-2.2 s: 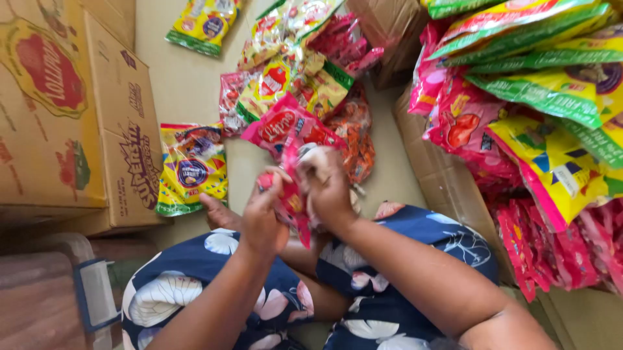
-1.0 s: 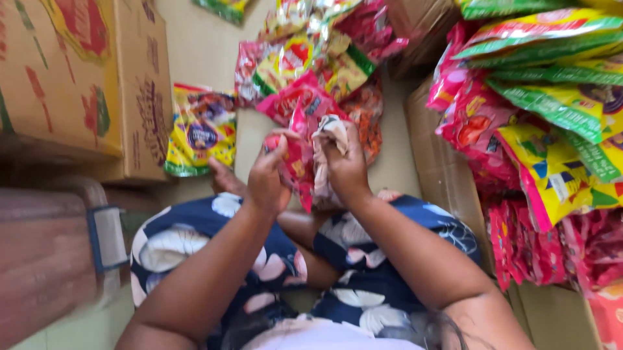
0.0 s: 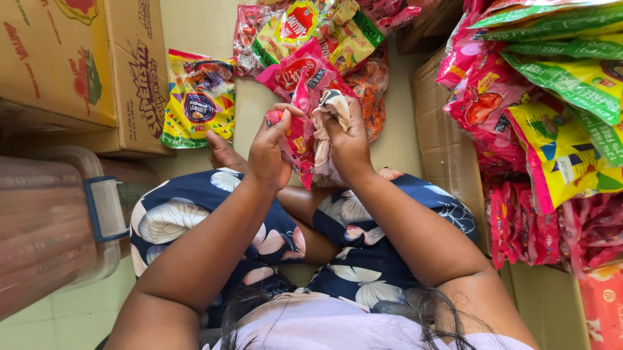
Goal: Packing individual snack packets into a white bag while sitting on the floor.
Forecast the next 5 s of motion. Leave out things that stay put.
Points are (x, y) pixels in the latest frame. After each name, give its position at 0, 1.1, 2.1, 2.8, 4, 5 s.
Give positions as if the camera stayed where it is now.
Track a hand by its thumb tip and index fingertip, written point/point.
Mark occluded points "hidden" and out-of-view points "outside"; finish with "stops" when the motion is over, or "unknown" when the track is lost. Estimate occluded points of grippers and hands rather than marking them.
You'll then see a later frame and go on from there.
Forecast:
pink Lipps candy packet: (300, 141) (310, 134) (314, 132) (280, 125) (304, 138) (313, 130)
beige wiping cloth: (327, 128) (340, 107) (334, 130) (319, 140) (332, 111) (338, 122)
left hand: (283, 112)/(293, 111) (299, 132)/(297, 129) (297, 116)/(282, 95) (256, 111)/(275, 116) (295, 133)/(296, 105) (290, 92)/(332, 90)
right hand: (325, 112)/(329, 104) (333, 100)/(343, 85) (329, 100)/(339, 79) (335, 102)/(347, 84) (325, 100)/(350, 80) (327, 113)/(333, 105)

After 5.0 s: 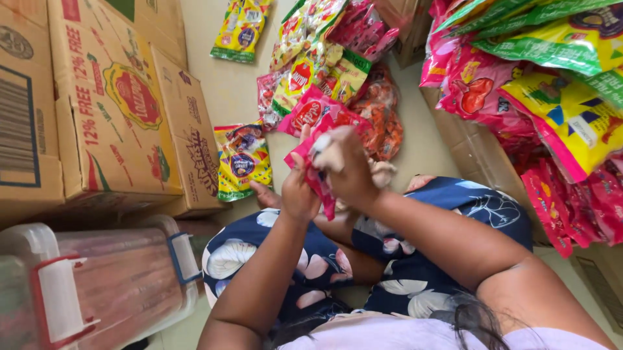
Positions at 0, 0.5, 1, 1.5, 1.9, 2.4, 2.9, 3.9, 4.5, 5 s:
pink Lipps candy packet: (313, 170) (326, 165) (324, 177) (319, 179) (311, 160) (317, 178) (303, 154) (312, 191) (308, 167) (315, 166)
beige wiping cloth: (333, 157) (357, 155) (346, 143) (335, 148) (337, 169) (333, 152) (343, 176) (338, 161) (328, 159) (339, 158)
left hand: (286, 146)/(321, 133) (291, 161)/(310, 129) (299, 160)/(331, 148) (293, 153)/(331, 142) (285, 153)/(316, 146) (288, 156)/(322, 144) (258, 163)/(276, 147) (287, 153)/(304, 151) (285, 151)/(297, 127) (281, 157)/(310, 155)
right hand: (323, 153)/(323, 145) (347, 118)/(355, 113) (329, 134)/(336, 127) (325, 142)/(328, 131) (312, 176)/(306, 160) (321, 150)/(321, 141) (332, 137)/(337, 129) (319, 179)/(304, 161) (310, 162)/(318, 139) (331, 140)/(333, 132)

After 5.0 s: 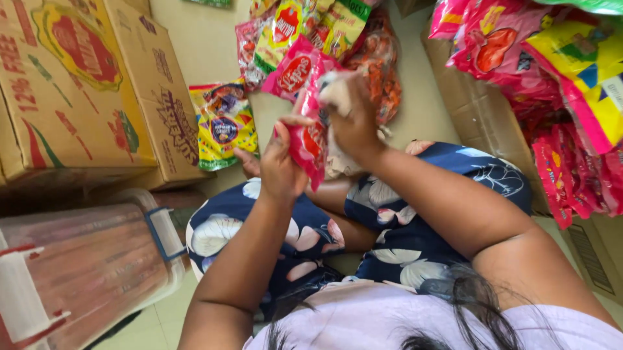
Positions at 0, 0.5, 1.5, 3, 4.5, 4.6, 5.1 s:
pink Lipps candy packet: (310, 131) (326, 129) (296, 149) (323, 125) (328, 143) (325, 135) (316, 131)
beige wiping cloth: (337, 122) (351, 120) (314, 119) (348, 115) (337, 71) (350, 63) (343, 82)
left hand: (269, 122)/(304, 119) (299, 127)/(327, 136) (265, 120)/(275, 113) (292, 131)/(312, 156) (314, 119)/(304, 116) (306, 122)/(306, 107) (309, 129)/(308, 118)
right hand: (327, 100)/(329, 91) (338, 79)/(348, 62) (302, 132)/(309, 103) (346, 81)/(362, 66) (359, 66)/(344, 79) (374, 62)/(346, 62) (341, 87)/(358, 60)

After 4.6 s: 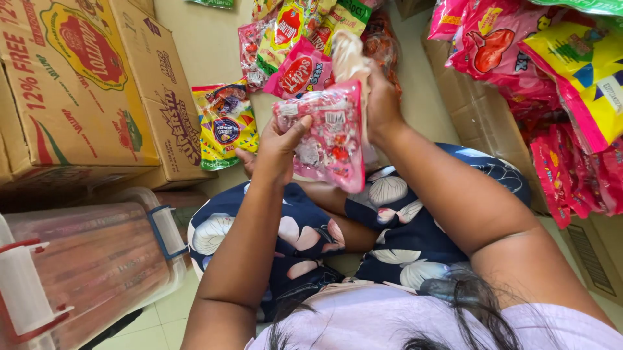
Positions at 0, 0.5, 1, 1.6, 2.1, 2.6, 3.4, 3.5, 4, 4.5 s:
pink Lipps candy packet: (324, 134) (315, 131) (307, 127) (293, 119) (268, 104) (260, 101) (313, 109) (329, 117) (324, 132) (314, 136)
beige wiping cloth: (349, 63) (342, 82) (330, 84) (320, 104) (336, 119) (311, 114) (343, 127) (345, 122) (334, 93) (338, 117)
left hand: (305, 121)/(306, 106) (309, 128)/(307, 117) (308, 126)/(300, 116) (293, 121)/(304, 111) (231, 109)/(252, 86) (235, 112)/(253, 91) (307, 139)/(303, 93) (263, 125)/(293, 88) (341, 138)/(314, 109) (311, 120)/(303, 96)
right hand: (372, 62)/(345, 62) (340, 87)/(357, 60) (330, 85)/(324, 63) (317, 101)/(312, 80) (330, 90)/(325, 68) (312, 118)/(306, 97) (333, 84)/(331, 60) (334, 84)/(331, 60) (333, 83)/(329, 63) (344, 80)/(341, 67)

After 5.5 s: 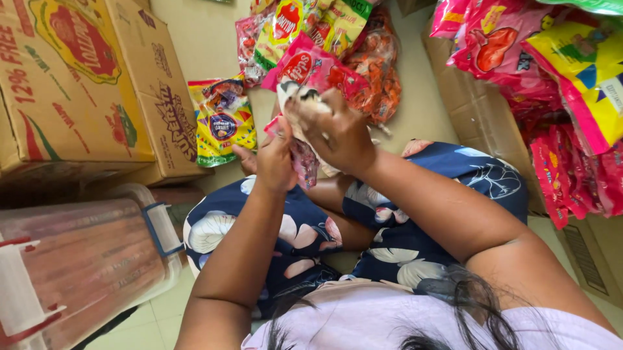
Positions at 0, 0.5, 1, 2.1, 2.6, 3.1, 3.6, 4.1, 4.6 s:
pink Lipps candy packet: (297, 151) (282, 137) (280, 126) (290, 132) (329, 124) (324, 124) (293, 105) (290, 123) (294, 119)
beige wiping cloth: (305, 109) (313, 106) (324, 116) (333, 122) (285, 114) (320, 109) (360, 104) (307, 108) (309, 114)
left hand: (276, 120)/(288, 102) (244, 113)/(256, 80) (232, 119)/(243, 85) (247, 119)/(263, 88) (337, 193)/(335, 114) (306, 119)/(298, 113) (265, 112)/(287, 104) (275, 123)/(287, 110) (280, 120)/(304, 110)
right hand: (304, 124)/(295, 109) (315, 110)/(307, 100) (323, 98)/(311, 81) (330, 98)/(320, 77) (320, 102)/(322, 104) (331, 81)/(331, 66) (390, 54)/(389, 22) (307, 120)/(308, 108) (304, 131)/(299, 115)

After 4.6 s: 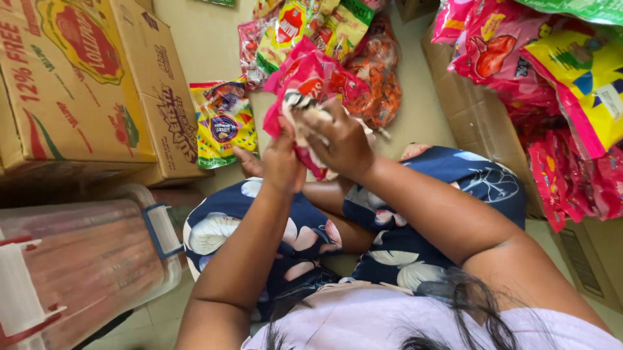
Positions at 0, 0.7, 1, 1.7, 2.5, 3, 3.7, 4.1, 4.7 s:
pink Lipps candy packet: (295, 122) (310, 130) (300, 121) (279, 110) (293, 118) (312, 125) (358, 157) (372, 178) outside
beige wiping cloth: (310, 117) (326, 97) (331, 98) (305, 118) (309, 116) (357, 148) (346, 207) stops
left hand: (281, 122)/(305, 112) (297, 144)/(298, 126) (286, 141)/(271, 115) (270, 126)/(276, 109) (278, 128)/(293, 114) (273, 120)/(295, 108) (256, 174)/(326, 118) (347, 165)/(335, 139) (581, 65)/outside
right hand: (305, 134)/(300, 118) (321, 102)/(316, 91) (325, 99)/(318, 79) (297, 133)/(307, 122) (308, 128)/(304, 119) (344, 91)/(338, 77) (391, 154)/(393, 139) (457, 157)/(498, 96) outside

